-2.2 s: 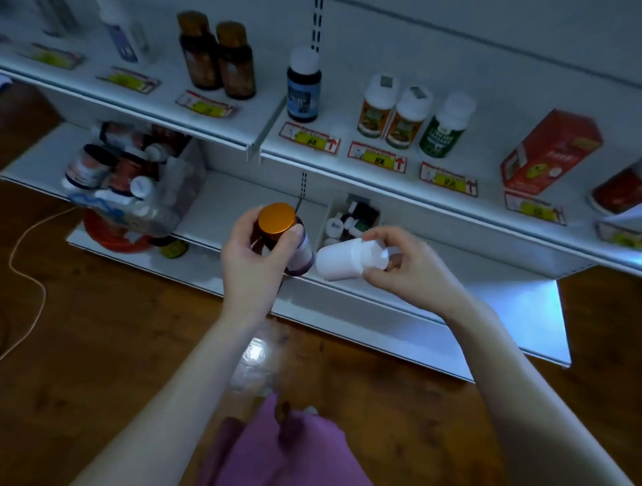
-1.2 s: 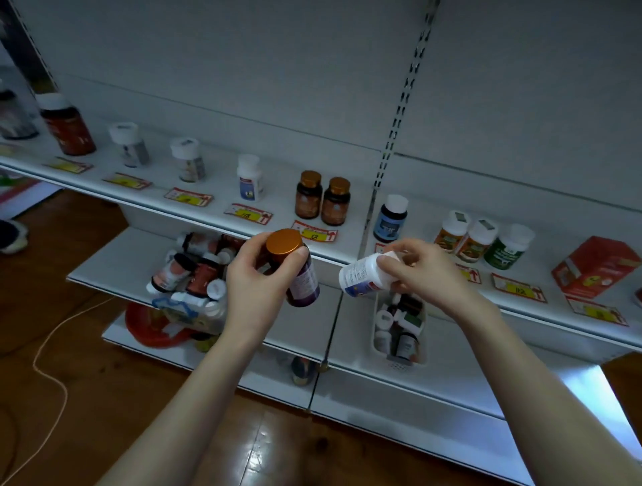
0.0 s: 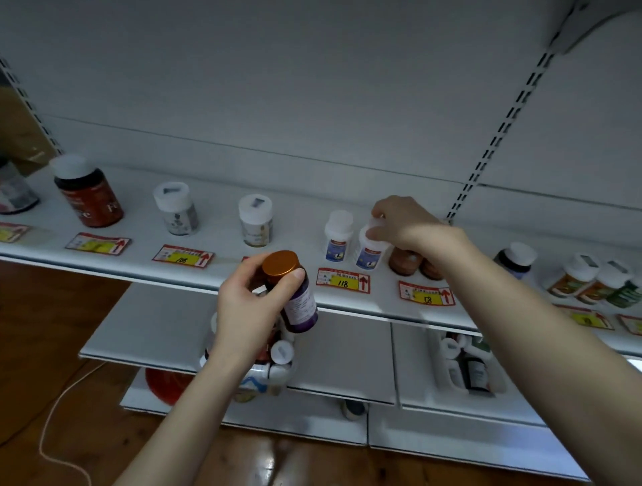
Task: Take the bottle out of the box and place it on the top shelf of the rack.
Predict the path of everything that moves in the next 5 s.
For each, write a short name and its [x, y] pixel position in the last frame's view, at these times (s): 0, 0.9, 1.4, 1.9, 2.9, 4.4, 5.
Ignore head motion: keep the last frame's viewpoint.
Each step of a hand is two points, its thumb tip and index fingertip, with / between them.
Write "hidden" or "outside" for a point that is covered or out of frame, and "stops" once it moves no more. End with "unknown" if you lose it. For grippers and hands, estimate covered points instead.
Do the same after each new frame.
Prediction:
purple bottle with orange cap: [291, 292] [294, 268] [299, 265] [343, 273] outside outside outside
left hand: [298, 270]/[290, 257] [300, 251]/[292, 237] [292, 236]/[290, 227] [344, 244]/[337, 230] outside outside outside
right hand: [368, 227]/[374, 214] [362, 225]/[370, 218] [351, 235]/[350, 234] [345, 299]/[350, 269] outside outside outside

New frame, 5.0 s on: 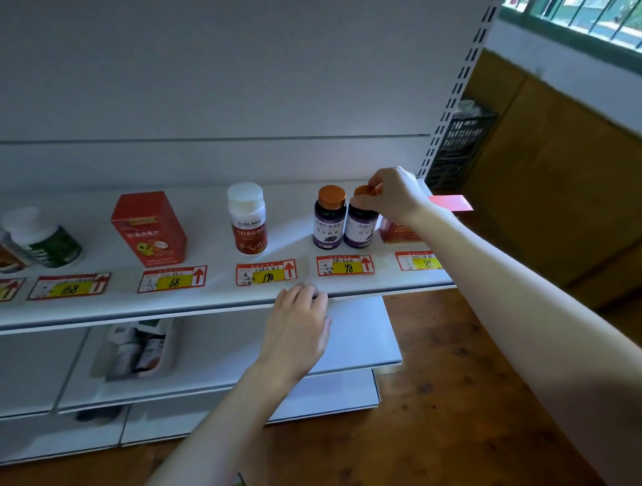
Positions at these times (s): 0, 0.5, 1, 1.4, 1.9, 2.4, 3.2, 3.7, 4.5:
left hand: [323, 329]/[319, 306] [325, 326]/[319, 310] [316, 310]/[311, 306] [199, 338]/[193, 348] outside outside outside outside [72, 396]/[71, 389]
right hand: [352, 194]/[369, 190] [348, 193]/[370, 191] [342, 170]/[341, 164] [184, 199]/[190, 192] outside outside outside outside [127, 355]/[140, 336]

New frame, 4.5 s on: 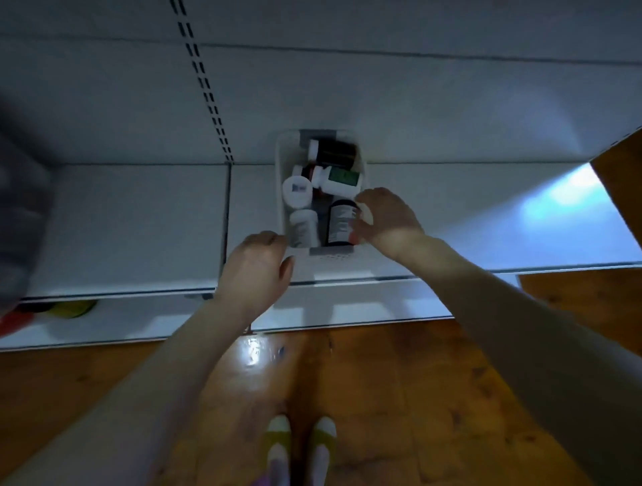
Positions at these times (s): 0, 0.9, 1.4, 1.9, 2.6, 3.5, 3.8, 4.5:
white bottle with green label: [338, 181] [353, 193] [355, 202] [374, 264] hidden hidden hidden outside
white bottle with gold-trimmed label and QR code cap: [297, 192] [299, 191] [299, 184] [306, 244] hidden hidden hidden hidden
left hand: [282, 268]/[276, 258] [304, 201]/[284, 172] [315, 199]/[289, 174] [328, 256]/[299, 227] unknown
right hand: [351, 217]/[355, 193] [349, 208]/[364, 183] [350, 216]/[365, 194] [359, 281]/[385, 243] unknown

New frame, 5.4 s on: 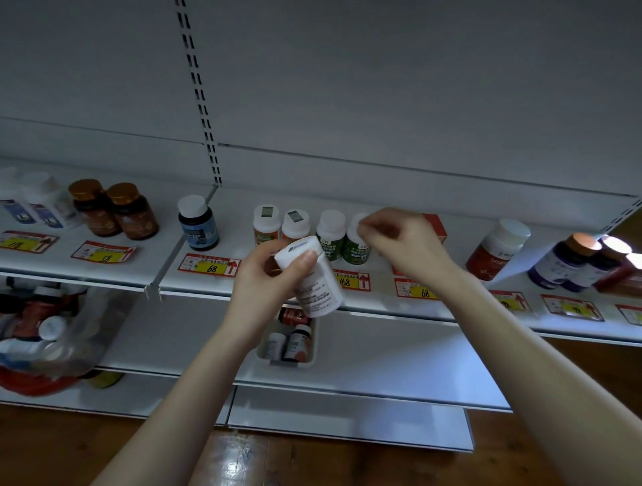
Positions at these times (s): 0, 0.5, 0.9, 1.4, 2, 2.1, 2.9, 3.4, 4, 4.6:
white bottle with gold-trimmed label and QR code cap: [310, 277] [352, 267] [356, 278] [234, 295] outside outside outside outside outside outside
left hand: [313, 254]/[307, 245] [325, 267]/[335, 254] [361, 301]/[337, 253] [214, 317]/[223, 291] outside outside outside outside outside outside
right hand: [357, 226]/[354, 222] [371, 271]/[370, 256] [378, 272]/[378, 262] [255, 250]/[253, 251] outside outside outside outside outside outside

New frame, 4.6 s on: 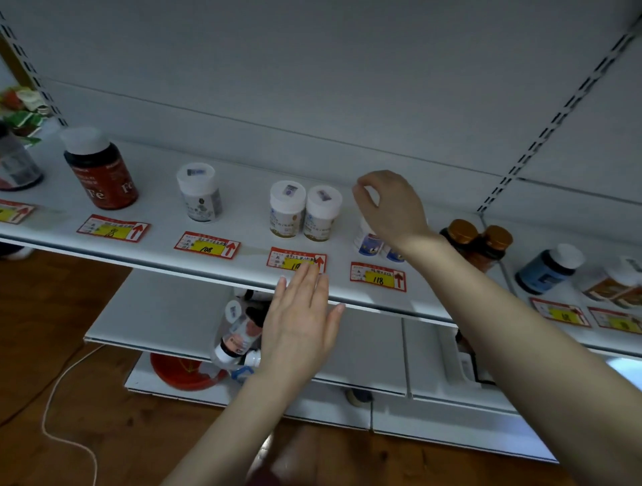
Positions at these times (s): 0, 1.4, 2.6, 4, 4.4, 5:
dark bottle with pink label and white cap: [484, 364] [484, 364] [481, 363] [526, 363] [524, 360] [540, 370]
white bottle with black text and barcode: [467, 366] [467, 366] [467, 366] [473, 363] [475, 362] [505, 368]
left hand: [336, 301]/[319, 281] [593, 457]/[560, 434] [472, 386]/[453, 372] [482, 373]/[466, 362] [480, 368]/[468, 353] [512, 370]/[501, 345]
right hand: [359, 183]/[357, 183] outside/[630, 400] [475, 369]/[486, 357] [522, 375]/[540, 354] [522, 372]/[539, 351] [538, 382]/[557, 362]

